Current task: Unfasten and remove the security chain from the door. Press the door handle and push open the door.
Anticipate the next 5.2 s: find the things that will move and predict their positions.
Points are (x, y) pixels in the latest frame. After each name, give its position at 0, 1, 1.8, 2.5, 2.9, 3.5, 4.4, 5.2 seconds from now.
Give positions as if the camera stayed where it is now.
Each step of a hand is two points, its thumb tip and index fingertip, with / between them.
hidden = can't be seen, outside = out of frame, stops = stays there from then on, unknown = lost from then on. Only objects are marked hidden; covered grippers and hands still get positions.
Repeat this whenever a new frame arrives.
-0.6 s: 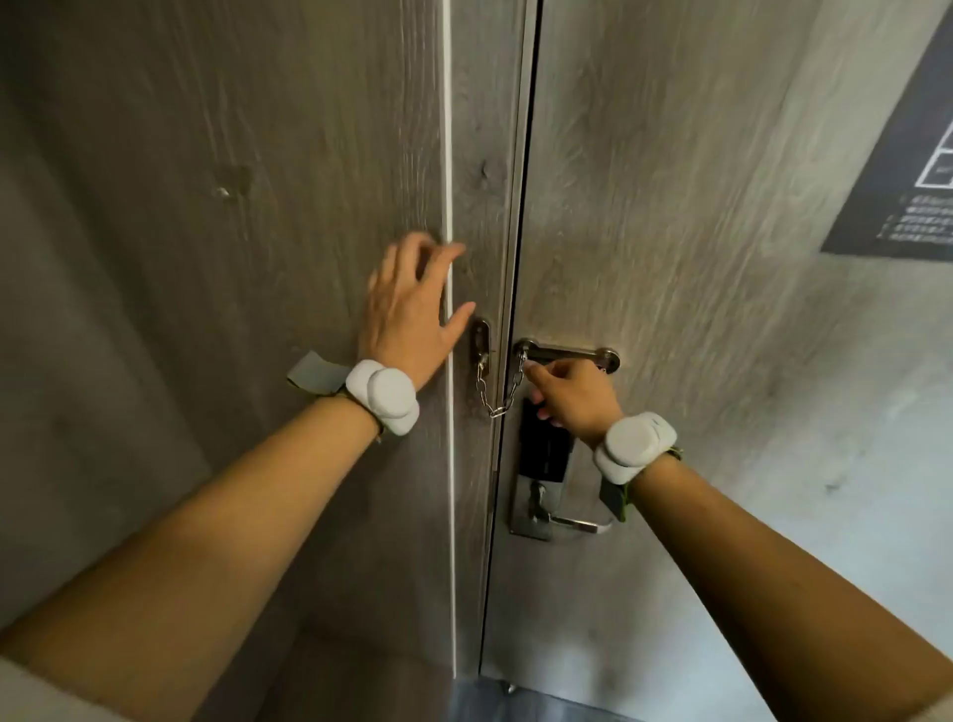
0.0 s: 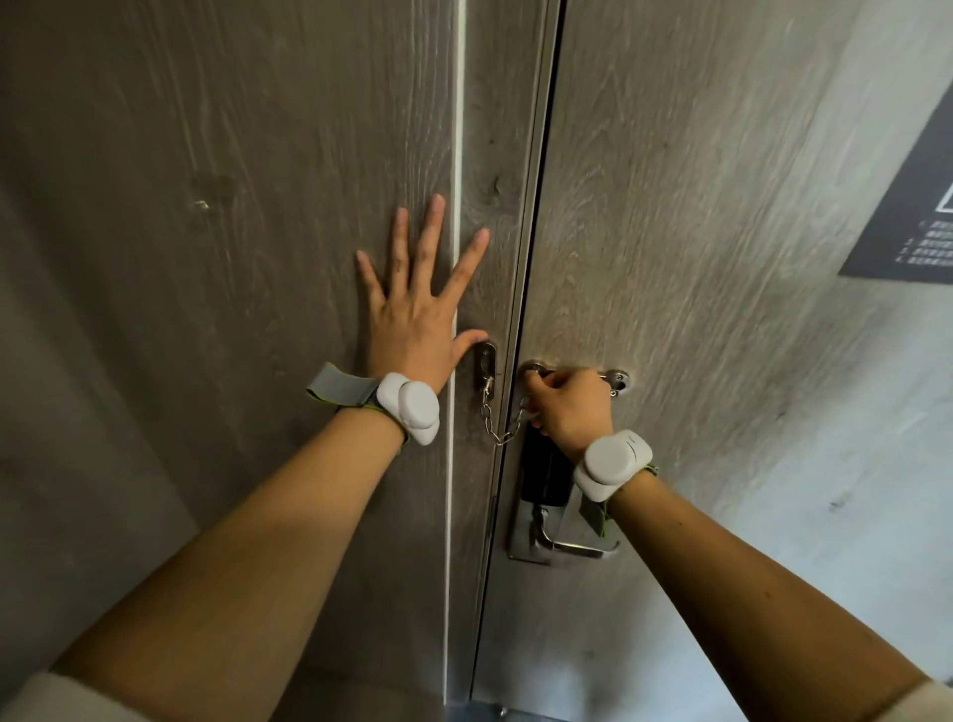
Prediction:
metal security chain: (497, 433) (489, 451) (481, 441) (481, 441) (481, 441) (481, 441) (481, 441) hidden
grey wooden door: (707, 365) (707, 365) (707, 365) (653, 410) (681, 433) (829, 578) hidden hidden
metal lever door handle: (573, 546) (573, 546) (560, 536) (555, 541) (566, 581) outside hidden hidden
left hand: (483, 339)/(478, 229) (475, 338)/(473, 231) (483, 345)/(479, 236) (452, 556)/(440, 562) (459, 577)/(454, 572) (572, 611)/(519, 543) unknown
right hand: (529, 373)/(529, 409) (542, 458)/(525, 480) (544, 499)/(539, 525) (532, 524)/(539, 567) (530, 564)/(551, 603) (612, 692)/(612, 708) unknown

